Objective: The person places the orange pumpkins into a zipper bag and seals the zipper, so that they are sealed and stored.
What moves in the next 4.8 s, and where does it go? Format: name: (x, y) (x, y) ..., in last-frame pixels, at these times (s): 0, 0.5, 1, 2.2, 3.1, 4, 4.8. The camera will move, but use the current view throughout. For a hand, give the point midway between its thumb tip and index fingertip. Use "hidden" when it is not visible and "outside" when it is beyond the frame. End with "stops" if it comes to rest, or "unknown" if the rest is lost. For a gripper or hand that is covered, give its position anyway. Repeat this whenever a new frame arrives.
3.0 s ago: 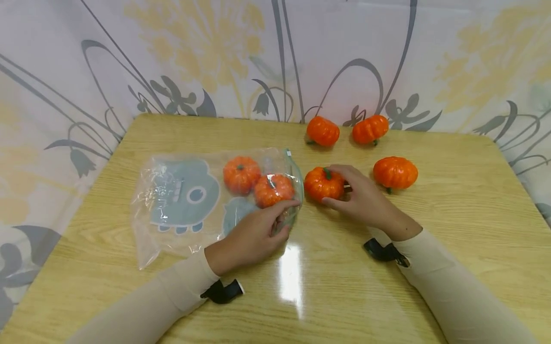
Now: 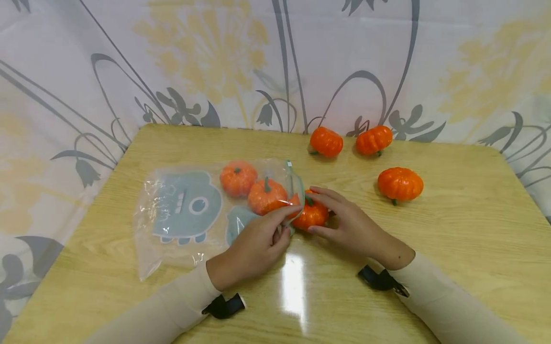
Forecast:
small orange pumpkin: (238, 180) (238, 180) (238, 180) (234, 184) (229, 185) (227, 186) (219, 188)
small orange pumpkin: (268, 198) (268, 198) (268, 198) (264, 204) (259, 204) (255, 205) (247, 205)
small orange pumpkin: (309, 211) (309, 210) (308, 207) (306, 204) (300, 206) (295, 208) (287, 210)
left hand: (299, 218) (299, 219) (303, 222) (309, 229) (310, 234) stops
right hand: (309, 213) (309, 212) (310, 207) (315, 201) (316, 207) (314, 209) (312, 211)

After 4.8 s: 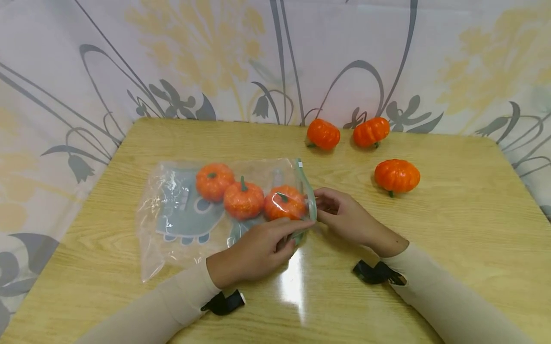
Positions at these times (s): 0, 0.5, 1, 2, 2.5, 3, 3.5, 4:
right hand: (309, 205) (308, 206) (308, 207) (313, 203) (331, 186) (348, 174) (362, 168) (375, 167)

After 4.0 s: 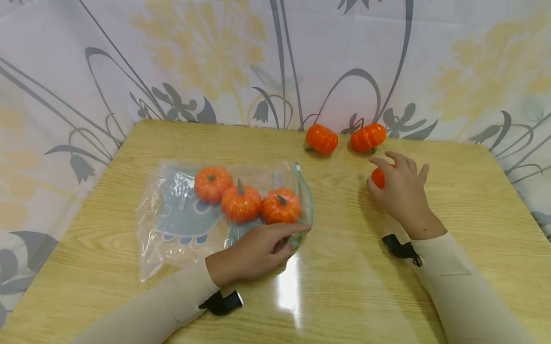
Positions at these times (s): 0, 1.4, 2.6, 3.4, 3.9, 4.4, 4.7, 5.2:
small orange pumpkin: (393, 179) (392, 179) (372, 177) (360, 176) (351, 182) (342, 189) (337, 192) (331, 196)
right hand: (372, 171) (376, 176) (360, 170) (352, 168) (343, 167) (336, 173) (333, 177) (329, 179)

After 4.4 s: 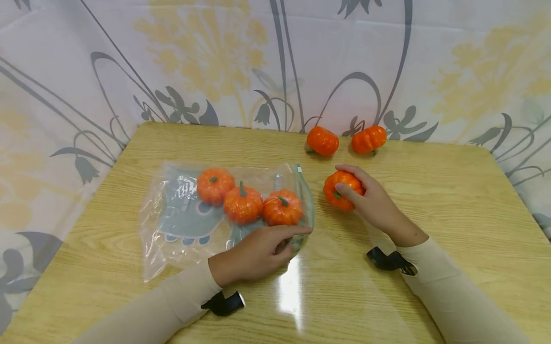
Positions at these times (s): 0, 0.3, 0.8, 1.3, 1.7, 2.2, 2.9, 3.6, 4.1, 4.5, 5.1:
small orange pumpkin: (215, 186) (215, 186) (215, 186) (215, 186) (215, 186) (215, 186) (207, 186) (202, 185) (194, 186) stops
small orange pumpkin: (243, 205) (243, 205) (243, 205) (243, 205) (243, 205) (243, 205) (232, 207) (227, 208) (219, 208) stops
small orange pumpkin: (282, 209) (282, 209) (282, 209) (282, 209) (282, 209) (282, 209) (272, 213) (267, 211) (260, 210) stops
small orange pumpkin: (343, 191) (339, 193) (332, 198) (326, 202) (322, 204) (322, 205) (313, 210) (308, 211) (301, 211) (297, 208) (297, 207)
right hand: (337, 175) (334, 179) (330, 181) (325, 187) (322, 188) (322, 189) (317, 195) (315, 200) stops

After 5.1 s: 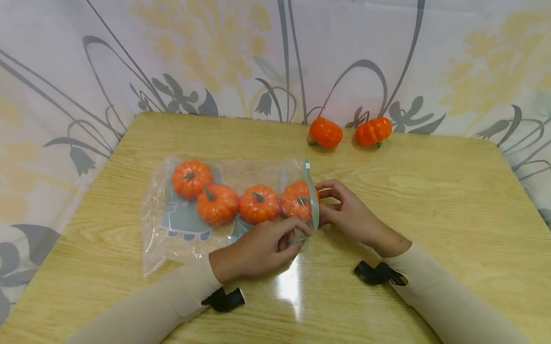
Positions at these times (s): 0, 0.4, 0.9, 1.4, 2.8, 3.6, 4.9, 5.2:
clear zipper bag with blue cartoon print: (226, 210) (226, 210) (226, 211) (226, 210) (226, 211) (225, 213) (231, 193) (231, 193)
small orange pumpkin: (192, 180) (191, 179) (187, 180) (186, 180) (184, 182) (184, 182) (198, 161) (198, 161)
small orange pumpkin: (217, 204) (214, 205) (208, 208) (206, 208) (201, 213) (201, 213) (208, 192) (207, 192)
small orange pumpkin: (259, 204) (256, 206) (251, 207) (249, 207) (245, 207) (245, 207) (250, 191) (250, 191)
small orange pumpkin: (300, 202) (297, 203) (292, 205) (290, 202) (285, 199) (289, 202) (291, 197) (291, 196)
left hand: (307, 240) (307, 240) (307, 241) (306, 241) (307, 242) (306, 244) (294, 242) (294, 240)
right hand: (315, 198) (316, 200) (313, 204) (313, 201) (311, 203) (336, 161) (318, 135) (316, 136)

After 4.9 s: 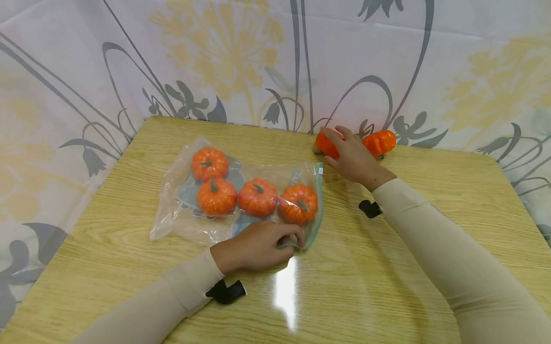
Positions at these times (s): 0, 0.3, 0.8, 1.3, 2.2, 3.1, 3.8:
small orange pumpkin: (330, 142) (329, 143) (332, 142) (344, 144) (352, 162) (346, 179) (342, 186)
left hand: (300, 248) (301, 247) (301, 246) (300, 246) (299, 245) (300, 241) (298, 226)
right hand: (325, 144) (323, 145) (327, 147) (339, 145) (351, 159) (348, 174) (348, 178)

